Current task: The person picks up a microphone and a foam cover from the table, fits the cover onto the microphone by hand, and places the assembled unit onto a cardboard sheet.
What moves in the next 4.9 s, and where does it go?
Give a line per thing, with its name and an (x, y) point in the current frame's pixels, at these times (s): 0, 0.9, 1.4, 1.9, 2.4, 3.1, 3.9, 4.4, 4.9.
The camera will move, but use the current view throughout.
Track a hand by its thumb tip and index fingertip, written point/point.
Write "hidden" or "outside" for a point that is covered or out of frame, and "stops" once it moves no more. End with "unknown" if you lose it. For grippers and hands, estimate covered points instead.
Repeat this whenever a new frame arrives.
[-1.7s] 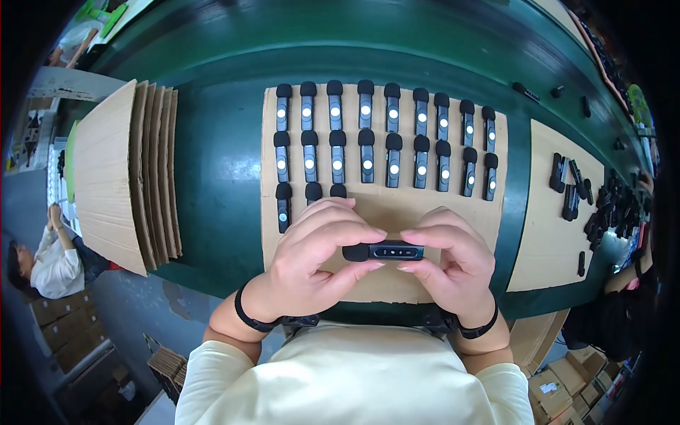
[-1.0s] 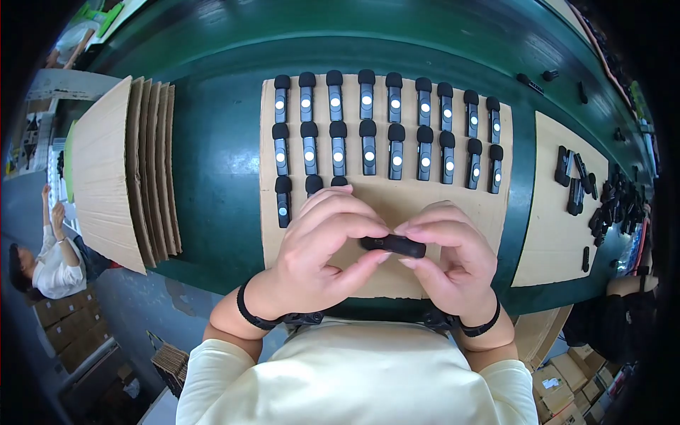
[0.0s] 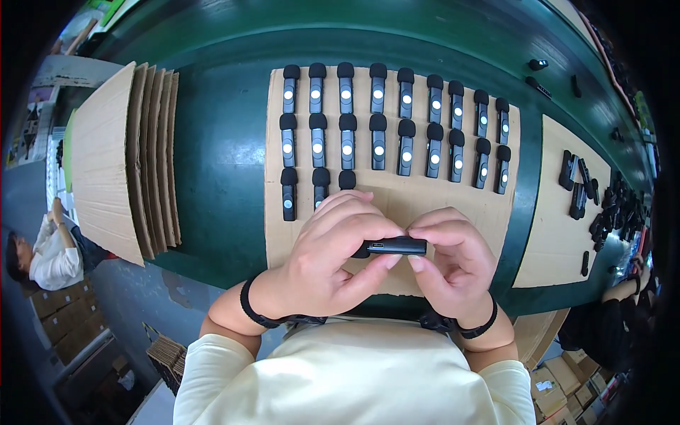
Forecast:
black microphone with foam cover: (391, 246) (377, 202) stops
black microphone with foam cover: (539, 87) (539, 87) (539, 87) (531, 83) (526, 55) (560, 232) stops
black microphone with foam cover: (576, 85) (576, 85) (576, 85) (576, 85) (543, 45) (566, 217) stops
black microphone with foam cover: (538, 64) (538, 64) (538, 64) (538, 64) (538, 64) (445, 18) (501, 58) (431, 253) (414, 251)
left hand: (390, 257)/(400, 234) (346, 211)/(356, 184) (357, 216)/(359, 202) (350, 216)/(352, 209) (482, 121)/(486, 112) (424, 34)/(422, 21) (469, 52)/(468, 31) (404, 258)/(411, 228) (405, 262)/(408, 232)
right hand: (406, 259)/(414, 233) (385, 236)/(375, 218) (467, 184)/(469, 157) (534, 90)/(535, 80) (524, 59)/(529, 56) (552, 240)/(559, 226) (521, 243)/(546, 224) (429, 260)/(441, 236) (426, 268)/(442, 238)

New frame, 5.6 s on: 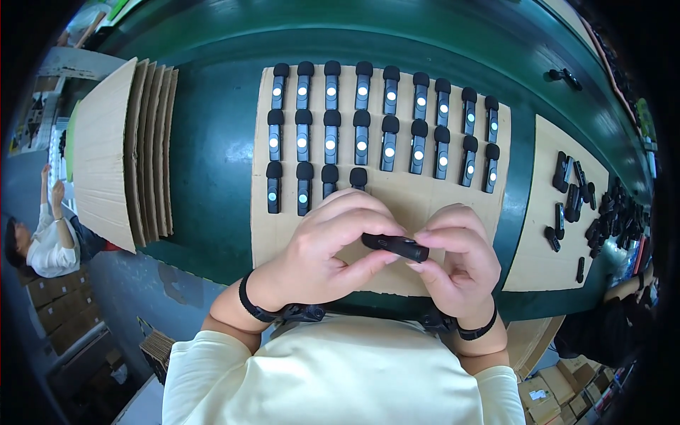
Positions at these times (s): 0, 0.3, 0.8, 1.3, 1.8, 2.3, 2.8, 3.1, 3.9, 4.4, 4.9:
black microphone with foam cover: (395, 246) (403, 250) (388, 203) (387, 196) stops
black microphone with foam cover: (554, 74) (554, 74) (554, 74) (554, 74) (554, 74) (554, 74) (490, 24) (438, 184) (418, 242) (424, 244) (423, 204)
black microphone with foam cover: (572, 80) (572, 80) (572, 80) (572, 80) (572, 80) (527, 43) (523, 39) (513, 203) (487, 262) (481, 270) (449, 247)
left hand: (387, 257)/(396, 232) (389, 253)/(399, 233) (355, 226)/(369, 186) (352, 225)/(370, 192) (370, 228)/(372, 204) (371, 218)/(373, 206) (377, 231)/(378, 216) (405, 212)/(411, 173) (406, 254)/(415, 225) (409, 251)/(420, 229) (385, 228)/(400, 198)
right hand: (408, 261)/(419, 240) (404, 260)/(413, 242) (396, 234)/(393, 224) (386, 235)/(383, 220) (522, 97)/(523, 78) (530, 53)/(527, 37) (506, 48)/(506, 38) (465, 205)/(470, 173) (433, 256)/(448, 230) (433, 257)/(441, 241) (434, 228)/(433, 203)

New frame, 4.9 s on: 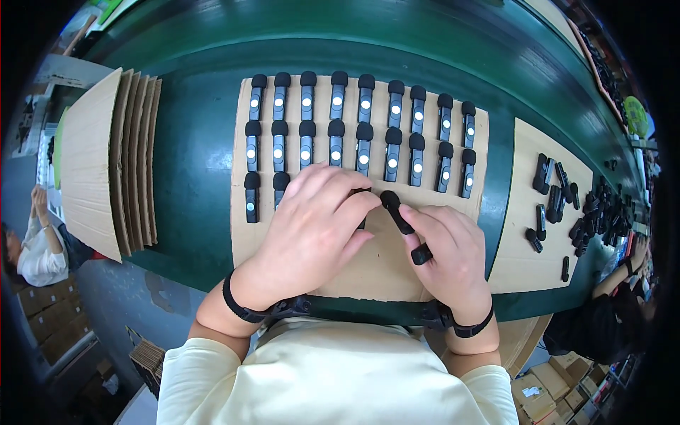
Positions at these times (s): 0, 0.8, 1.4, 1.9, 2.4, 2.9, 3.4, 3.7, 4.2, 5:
black microphone with foam cover: (396, 211) (380, 208) stops
black microphone with foam cover: (423, 253) (418, 244) (406, 254) (398, 251) (394, 254) (402, 256) (420, 217) (401, 224) (410, 207) (410, 207)
left hand: (361, 235)/(374, 206) (364, 239)/(373, 209) (380, 262)/(382, 229) (386, 264)/(394, 232) (389, 269)/(398, 238) (388, 262)/(397, 238) (379, 237)/(392, 205) (372, 238)/(394, 211) (369, 237)/(390, 212) (381, 236)/(389, 215)
right hand: (410, 234)/(407, 210) (390, 251)/(396, 221) (406, 285)/(414, 240) (403, 270)/(422, 236) (400, 273)/(419, 241) (399, 269)/(412, 245) (422, 234)/(431, 217) (415, 250)/(412, 237) (428, 238)/(430, 222) (536, 170)/(542, 163)

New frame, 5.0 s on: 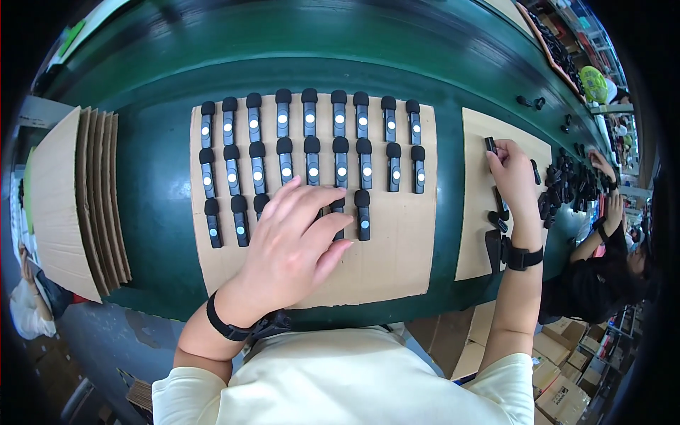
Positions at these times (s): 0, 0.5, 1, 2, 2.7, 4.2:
black microphone with foam cover: (492, 150) (379, 241) (359, 244) (348, 251) (359, 253) (388, 216)
black microphone with foam cover: (524, 102) (524, 102) (524, 102) (524, 102) (524, 102) (446, 58)
left hand: (341, 243)/(345, 222) (348, 263)/(350, 231) (347, 261)/(346, 232) (353, 265)/(357, 240) (349, 260)/(355, 240) (349, 252)/(350, 241)
right hand: (490, 154)/(496, 146) (379, 259)/(385, 227) (361, 261)/(366, 232) (368, 262)/(370, 238) (364, 262)/(372, 243) (456, 66)/(456, 50)

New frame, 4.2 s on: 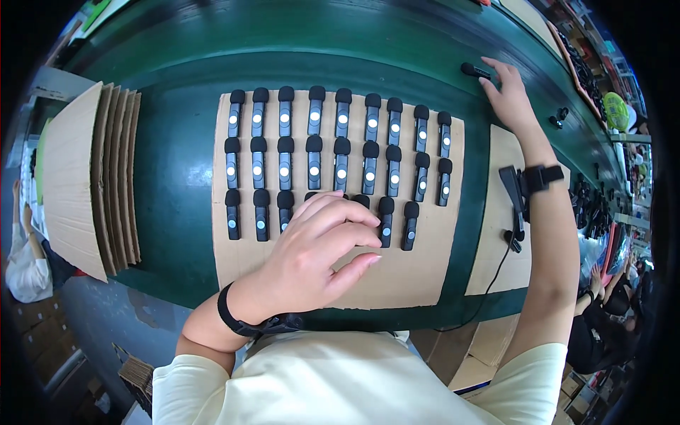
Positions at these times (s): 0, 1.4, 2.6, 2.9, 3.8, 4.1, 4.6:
black microphone with foam cover: (476, 71) (385, 267) (445, 247) (439, 242) (445, 224) stops
black microphone with foam cover: (556, 122) (556, 122) (556, 122) (556, 122) (556, 122) (487, 73) (497, 92)
left hand: (366, 257)/(369, 245) (368, 270)/(375, 249) (373, 274)/(380, 257) (371, 272)/(379, 258) (371, 278)/(376, 266) (365, 162)/(369, 146) (359, 14)/(347, 18)
right hand: (484, 79)/(485, 63) (389, 275)/(400, 246) (434, 257)/(446, 242) (434, 262)/(440, 256) (497, 137)/(501, 115) (491, 79)/(494, 64) (507, 104)/(498, 87)

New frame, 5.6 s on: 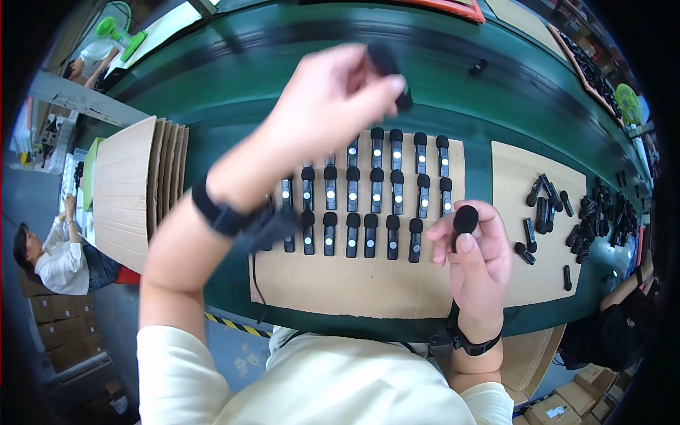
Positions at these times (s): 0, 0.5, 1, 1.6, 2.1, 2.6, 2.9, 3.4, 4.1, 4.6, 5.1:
black microphone with foam cover: (465, 223) (417, 262) (402, 259) (399, 263) (396, 270) (394, 266) (390, 258) (388, 257) (387, 270) (319, 262) (322, 265)
black microphone with foam cover: (390, 76) (369, 258) (366, 262) (366, 266) (364, 263) (366, 264) (364, 258) (361, 261) (381, 265) (266, 275) (268, 276)
left hand: (398, 90)/(392, 85) (370, 276)/(374, 245) (366, 275)/(367, 248) (364, 279)/(364, 253) (366, 281)/(372, 256) (367, 279)/(371, 253) (362, 267)/(360, 242) (368, 272)/(363, 253) (368, 269)/(372, 246) (267, 288)/(264, 276) (267, 295)/(266, 285)
right hand: (455, 238)/(459, 210) (384, 270)/(394, 244) (378, 275)/(389, 250) (377, 279)/(388, 252) (378, 277)/(383, 259) (377, 276)/(387, 254) (378, 277)/(385, 253) (373, 273)/(367, 264) (376, 276)/(384, 250) (388, 270)/(391, 246) (381, 273)/(388, 251)

